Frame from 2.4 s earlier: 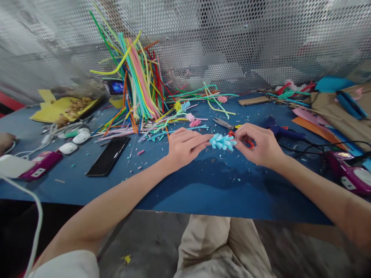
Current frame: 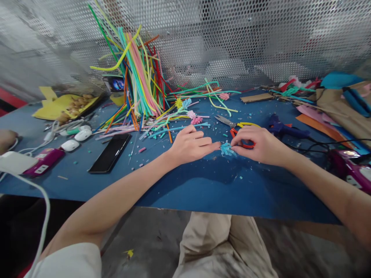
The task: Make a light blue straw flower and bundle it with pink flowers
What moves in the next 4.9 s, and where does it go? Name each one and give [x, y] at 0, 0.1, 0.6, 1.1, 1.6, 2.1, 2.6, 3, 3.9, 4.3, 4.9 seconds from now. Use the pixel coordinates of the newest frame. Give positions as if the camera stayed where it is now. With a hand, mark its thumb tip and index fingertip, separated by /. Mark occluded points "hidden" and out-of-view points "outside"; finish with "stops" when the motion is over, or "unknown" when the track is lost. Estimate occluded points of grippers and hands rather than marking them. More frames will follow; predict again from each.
light blue pipe cleaner flower: [227, 149] [227, 149] [229, 149] [229, 154] [231, 152] [229, 146] [226, 144] [225, 143] [224, 133] stops
left hand: [215, 148]/[220, 146] [215, 148]/[220, 146] [217, 148]/[219, 145] [220, 150]/[219, 148] [219, 151]/[220, 148] [217, 145]/[217, 143] [218, 145]/[217, 139] [217, 142]/[217, 140] [214, 138]/[216, 134] stops
right hand: [234, 149]/[235, 150] [233, 150]/[235, 150] [241, 137]/[241, 140] [230, 151]/[230, 150] [235, 140]/[237, 143] [269, 113]/[269, 115] [262, 111]/[263, 107] [251, 125]/[245, 124] [247, 133]/[242, 133] [243, 136]/[237, 132] [248, 133]/[237, 131]

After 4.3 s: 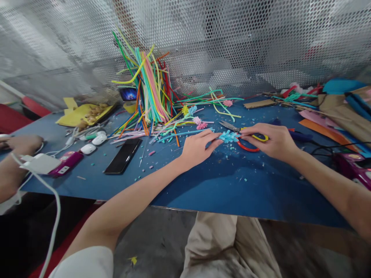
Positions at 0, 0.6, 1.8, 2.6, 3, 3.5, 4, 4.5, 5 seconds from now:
light blue pipe cleaner flower: [230, 137] [231, 138] [230, 141] [232, 146] [233, 145] [231, 142] [232, 145] [232, 146] [225, 133]
left hand: [221, 141]/[221, 135] [221, 142]/[220, 137] [220, 143]/[223, 137] [221, 146]/[226, 141] [220, 147]/[225, 143] [219, 144]/[222, 140] [219, 146]/[221, 143] [220, 146]/[222, 143] [215, 138]/[215, 137]
right hand: [247, 139]/[240, 135] [251, 137]/[240, 134] [245, 141]/[242, 135] [244, 147]/[239, 147] [245, 146]/[241, 146] [250, 137]/[248, 138] [245, 143]/[241, 141] [244, 143]/[241, 144] [246, 140]/[245, 141]

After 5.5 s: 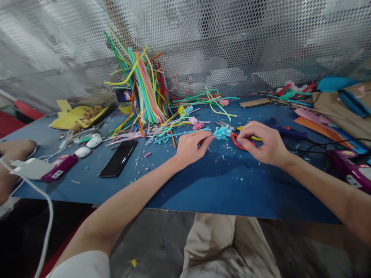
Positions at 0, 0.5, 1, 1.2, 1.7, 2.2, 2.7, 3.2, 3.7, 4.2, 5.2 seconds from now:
light blue pipe cleaner flower: [222, 133] [225, 146] [225, 147] [226, 148] stops
left hand: [212, 139]/[212, 138] [217, 146]/[219, 141] [228, 156]/[228, 151] [228, 153]/[225, 151] [223, 154]/[222, 156] [219, 155]/[222, 157] [223, 170]/[215, 172] [226, 162]/[224, 156] [225, 156]/[223, 155] [220, 146]/[219, 148] [217, 142]/[216, 139]
right hand: [241, 142]/[241, 142] [239, 143]/[242, 139] [231, 152]/[237, 145] [231, 151]/[236, 145] [230, 154]/[229, 148] [229, 156]/[228, 151] [242, 141]/[239, 143] [258, 165]/[228, 158] [264, 165]/[224, 153] [257, 142]/[231, 147] [273, 125]/[222, 140]

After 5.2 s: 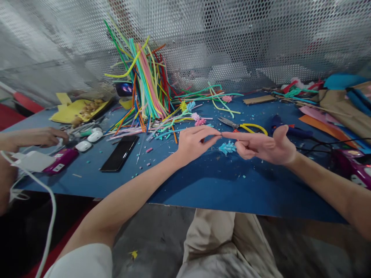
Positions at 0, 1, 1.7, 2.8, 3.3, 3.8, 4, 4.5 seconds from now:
long light blue pipe cleaner: [180, 130] [180, 130] hidden [185, 125] [197, 132] [192, 137] [192, 135] [198, 135]
left hand: [219, 138]/[219, 136] [213, 131]/[210, 132] [201, 125]/[199, 124] [199, 121]/[200, 119] [223, 137]/[224, 134] [226, 145]/[223, 144] [222, 139]/[220, 138] [216, 132]/[220, 130]
right hand: [280, 122]/[225, 137] [289, 108]/[232, 126] [317, 100]/[261, 112] [273, 113]/[252, 124] [236, 137]/[230, 136] [236, 142]/[232, 141] [243, 133]/[238, 133] [247, 139]/[245, 132]

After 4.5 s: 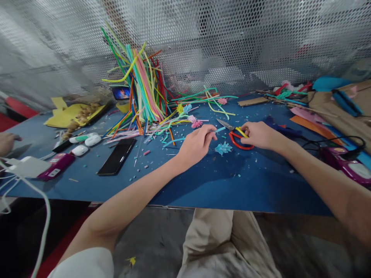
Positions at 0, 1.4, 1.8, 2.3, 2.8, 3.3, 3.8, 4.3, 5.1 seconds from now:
red and yellow scissors: [234, 130] [231, 137] [228, 140] [229, 141] [237, 126] stops
long light blue pipe cleaner: [194, 137] [190, 139] [191, 140] [190, 142] [168, 138] [166, 144] stops
short light blue pipe cleaner piece: hidden hidden hidden hidden [194, 140] [208, 140] [224, 141] [225, 144] [230, 137]
left hand: [212, 134]/[215, 132] [206, 128]/[209, 134] [208, 130]/[211, 134] [208, 130]/[211, 135] [195, 123]/[197, 127] [196, 141]/[192, 142] [220, 145]/[220, 143] [221, 146]/[222, 144] [221, 152]/[216, 147]
right hand: [242, 140]/[241, 133] [226, 151]/[237, 145] [224, 153]/[236, 148] [224, 150]/[236, 148] [232, 137]/[246, 137] [240, 135]/[247, 131] [227, 145]/[222, 139] [230, 143]/[227, 144] [237, 138]/[236, 138]

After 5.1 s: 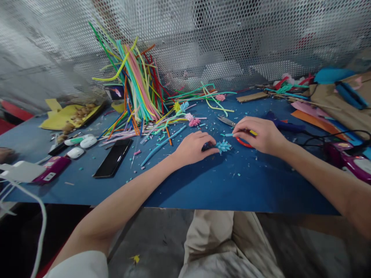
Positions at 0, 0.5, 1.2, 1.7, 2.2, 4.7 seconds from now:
light blue pipe cleaner flower: [224, 146] [220, 139] [223, 140] [223, 140] [220, 135] [218, 137]
short light blue pipe cleaner piece: [228, 135] [232, 136] [232, 139] [233, 139] [234, 138] [242, 157]
dark blue glue gun: [278, 124] [278, 124] [278, 124] [278, 124] [278, 124] [265, 131]
left hand: [220, 151]/[215, 146] [213, 143]/[211, 141] [212, 142]/[213, 141] [212, 141]/[212, 141] [209, 137]/[208, 137] [209, 138]/[211, 131]
right hand: [235, 136]/[234, 136] [239, 138]/[238, 138] [236, 141]/[237, 140] [237, 140]/[236, 140] [240, 138]/[240, 138] [255, 143]/[258, 142]

